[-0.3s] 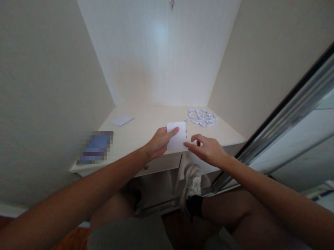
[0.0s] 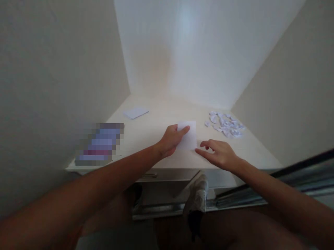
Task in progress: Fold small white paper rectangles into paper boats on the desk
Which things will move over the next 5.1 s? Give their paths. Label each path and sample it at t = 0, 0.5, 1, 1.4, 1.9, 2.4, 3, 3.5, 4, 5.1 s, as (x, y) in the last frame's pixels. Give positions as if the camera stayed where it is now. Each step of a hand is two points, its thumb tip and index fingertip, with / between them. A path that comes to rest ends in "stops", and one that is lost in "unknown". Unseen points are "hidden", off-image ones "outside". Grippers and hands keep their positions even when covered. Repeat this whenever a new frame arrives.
small white paper sheet: (187, 135) (174, 131) (181, 126) (184, 126) (185, 126) (185, 127) stops
left hand: (192, 127)/(191, 130) (178, 123)/(178, 125) (182, 120)/(184, 123) (185, 122)/(182, 119) (184, 126)/(182, 121) (182, 126)/(182, 121) (183, 126)/(183, 122) (184, 126)/(183, 123) (184, 126)/(182, 124) (183, 127)/(183, 120)
right hand: (200, 154)/(198, 148) (187, 138)/(182, 137) (188, 130)/(186, 129) (188, 126)/(190, 126) (190, 124)/(191, 125) (191, 125)/(192, 122) (191, 125)/(190, 123) (190, 126)/(190, 125) (190, 126)/(191, 122) (190, 128)/(191, 125)

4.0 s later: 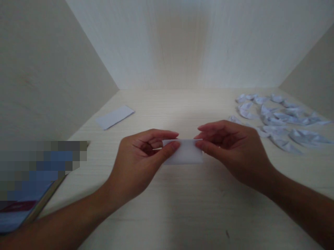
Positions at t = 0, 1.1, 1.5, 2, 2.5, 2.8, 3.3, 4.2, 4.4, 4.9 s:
small white paper sheet: (183, 151) (183, 153) (185, 160) (185, 159) (186, 159) (187, 160) (186, 159) (187, 161) stops
left hand: (182, 144)/(179, 137) (181, 146)/(179, 129) (183, 149)/(185, 140) (181, 147)/(180, 139) (182, 148)/(180, 139) (182, 147)/(179, 140) (184, 148)/(179, 140) (183, 150)/(181, 142) (184, 150)/(181, 145) (184, 151)/(182, 146)
right hand: (195, 144)/(198, 132) (193, 151)/(198, 140) (193, 151)/(197, 144) (193, 151)/(196, 143) (193, 151)/(196, 141) (194, 150)/(196, 141) (193, 151)/(197, 143) (194, 148)/(194, 143) (194, 149)/(195, 145) (194, 154)/(194, 150)

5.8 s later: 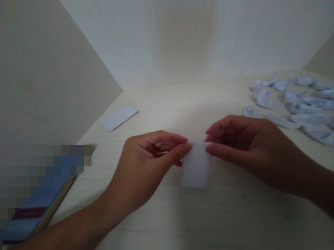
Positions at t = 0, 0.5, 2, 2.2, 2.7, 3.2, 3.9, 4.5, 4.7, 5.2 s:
small white paper sheet: (196, 165) (190, 141) (195, 128) (197, 128) (197, 127) (196, 126) (196, 125) stops
left hand: (192, 147)/(189, 143) (176, 129)/(169, 129) (192, 148)/(190, 132) (191, 150)/(190, 134) (191, 150)/(190, 134) (190, 153)/(196, 137) (187, 150)/(194, 137) (187, 148)/(192, 139) (187, 144)/(191, 140) (193, 141)/(182, 130)
right hand: (206, 154)/(207, 141) (191, 160)/(194, 137) (209, 148)/(211, 131) (209, 146)/(213, 132) (211, 145)/(214, 131) (215, 140)/(218, 133) (214, 141)/(216, 132) (216, 140)/(217, 132) (216, 144)/(218, 134) (213, 143)/(230, 125)

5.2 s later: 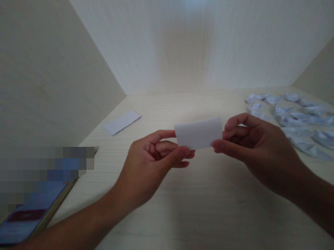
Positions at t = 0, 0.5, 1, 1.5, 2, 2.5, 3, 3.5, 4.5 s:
small white paper sheet: (199, 133) (204, 140) (206, 146) (209, 153) (198, 156) (198, 153) (203, 155) (200, 152) (207, 142)
left hand: (194, 148)/(184, 137) (194, 151)/(190, 152) (199, 158)/(196, 157) (228, 162)/(222, 158) (217, 149)/(210, 152) (214, 144)/(204, 148) (208, 145)/(202, 149) (199, 145)/(193, 147) (194, 138)/(191, 137)
right hand: (212, 150)/(227, 134) (206, 151)/(205, 152) (199, 159)/(204, 167) (203, 165)/(205, 172) (200, 166)/(207, 174) (200, 163)/(206, 172) (201, 165)/(209, 174) (198, 161)/(203, 166) (205, 154)/(212, 159)

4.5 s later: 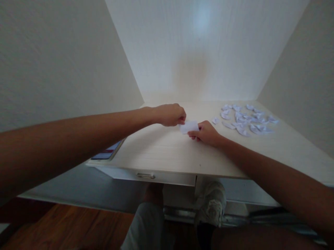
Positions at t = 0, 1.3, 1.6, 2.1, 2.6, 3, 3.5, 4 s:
small white paper sheet: (189, 128) (193, 128) (193, 127) (193, 127) (194, 122) (190, 127) (188, 128) (187, 121)
left hand: (182, 124)/(181, 125) (179, 125)/(180, 128) (172, 122)/(173, 125) (169, 121)/(168, 122) (193, 124)/(192, 126) (190, 127)/(190, 125) (186, 119)/(185, 122) (189, 121)/(191, 122)
right hand: (189, 135)/(193, 138) (191, 134)/(195, 139) (191, 134)/(196, 139) (191, 134)/(195, 138) (191, 128)/(192, 131) (193, 124)/(194, 127) (194, 126)/(194, 128) (192, 122)/(192, 126)

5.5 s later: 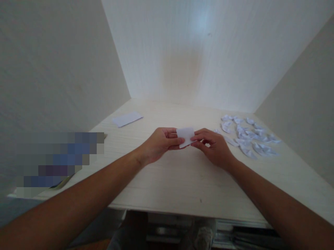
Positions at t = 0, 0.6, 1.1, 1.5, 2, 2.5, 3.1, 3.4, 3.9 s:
small white paper sheet: (185, 137) (186, 136) (188, 135) (189, 132) (190, 131) (190, 133) (189, 134) (192, 132) (187, 138)
left hand: (187, 142)/(188, 135) (187, 140)/(188, 135) (187, 138)/(178, 127) (192, 144)/(190, 134) (188, 134)/(187, 137) (192, 140)/(191, 138) (192, 140)/(191, 131) (191, 138)/(192, 135) (191, 140)/(191, 136)
right hand: (192, 144)/(190, 143) (192, 142)/(193, 142) (192, 141)/(196, 144) (195, 136)/(197, 140) (195, 138)/(197, 140) (195, 138)/(199, 143) (194, 138)/(198, 141) (198, 133)/(200, 138) (193, 137)/(194, 133)

